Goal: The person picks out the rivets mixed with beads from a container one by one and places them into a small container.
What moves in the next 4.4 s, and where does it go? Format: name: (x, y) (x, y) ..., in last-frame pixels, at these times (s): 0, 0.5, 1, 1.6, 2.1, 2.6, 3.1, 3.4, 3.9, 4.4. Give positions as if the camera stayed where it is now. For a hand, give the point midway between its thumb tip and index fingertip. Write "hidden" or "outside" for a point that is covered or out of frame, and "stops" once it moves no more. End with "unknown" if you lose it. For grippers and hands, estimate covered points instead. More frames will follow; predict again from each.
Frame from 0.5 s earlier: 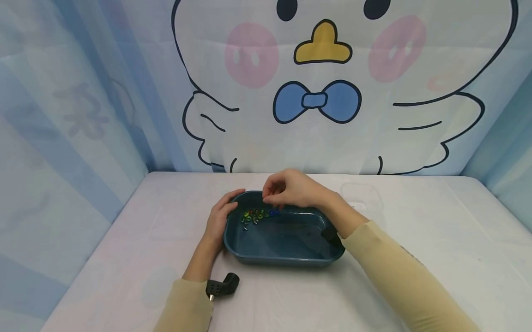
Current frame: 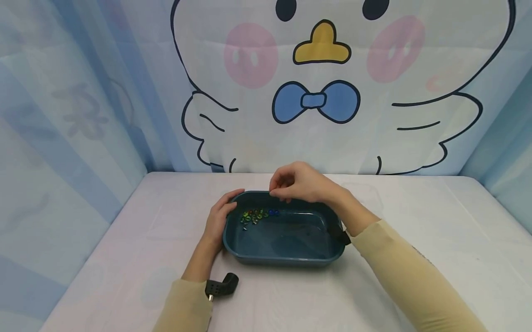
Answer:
small silver rivet: (270, 194) (283, 187) (301, 183) (330, 180) (344, 187) (348, 189) hidden hidden hidden hidden
right hand: (273, 194) (287, 188) (304, 184) (332, 181) (346, 187) (350, 188) (344, 186) (338, 184) (327, 177) (316, 171)

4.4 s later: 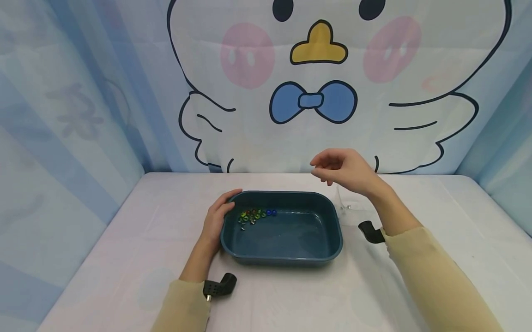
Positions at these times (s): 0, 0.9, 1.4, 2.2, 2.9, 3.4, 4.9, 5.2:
right hand: (313, 171) (286, 170) (269, 177) (253, 191) (252, 202) (253, 210) (260, 227) (259, 229)

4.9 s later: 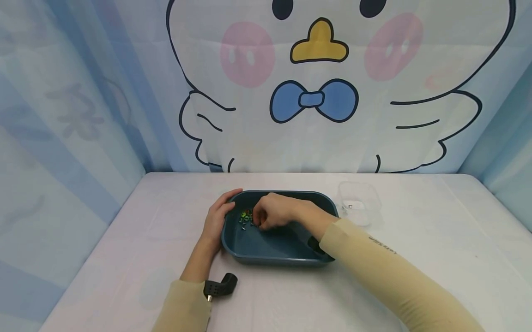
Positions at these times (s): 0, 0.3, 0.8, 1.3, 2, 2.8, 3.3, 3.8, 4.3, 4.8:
small silver rivet: hidden hidden hidden hidden hidden (253, 223) (252, 211) (255, 197) (275, 183) (294, 179)
right hand: (260, 227) (260, 229) (254, 230) (256, 233) (260, 232) (259, 223) (259, 210) (260, 198) (278, 185) (297, 182)

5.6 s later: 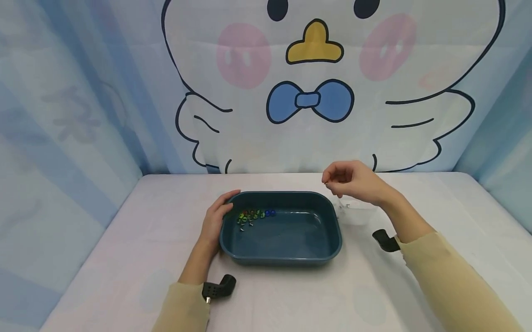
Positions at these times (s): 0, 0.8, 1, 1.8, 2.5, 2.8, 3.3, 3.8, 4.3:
small silver rivet: (325, 184) (343, 190) (344, 190) hidden hidden hidden hidden hidden hidden
right hand: (326, 186) (345, 192) (345, 191) (333, 182) (305, 175) (291, 176) (270, 182) (260, 192) (258, 200)

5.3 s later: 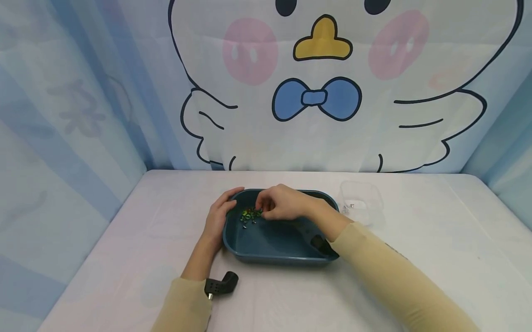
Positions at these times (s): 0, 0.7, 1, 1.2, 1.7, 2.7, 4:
right hand: (262, 212) (257, 222) (258, 225) (261, 227) (266, 228) (267, 225) (263, 207)

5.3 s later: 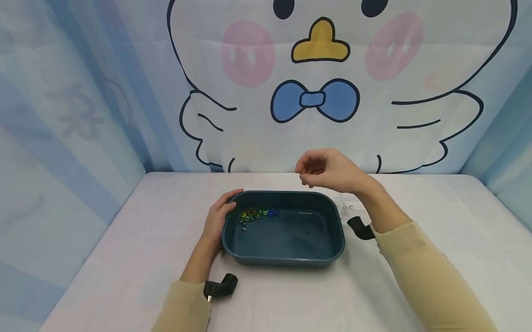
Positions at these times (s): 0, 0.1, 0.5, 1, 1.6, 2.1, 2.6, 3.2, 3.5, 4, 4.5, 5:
small silver rivet: (299, 174) (305, 173) (325, 175) (346, 181) (351, 188) hidden hidden hidden hidden hidden hidden hidden
right hand: (301, 177) (307, 176) (327, 178) (347, 182) (351, 188) (353, 184) (349, 183) (347, 179) (341, 176) (326, 174) (314, 169) (299, 168)

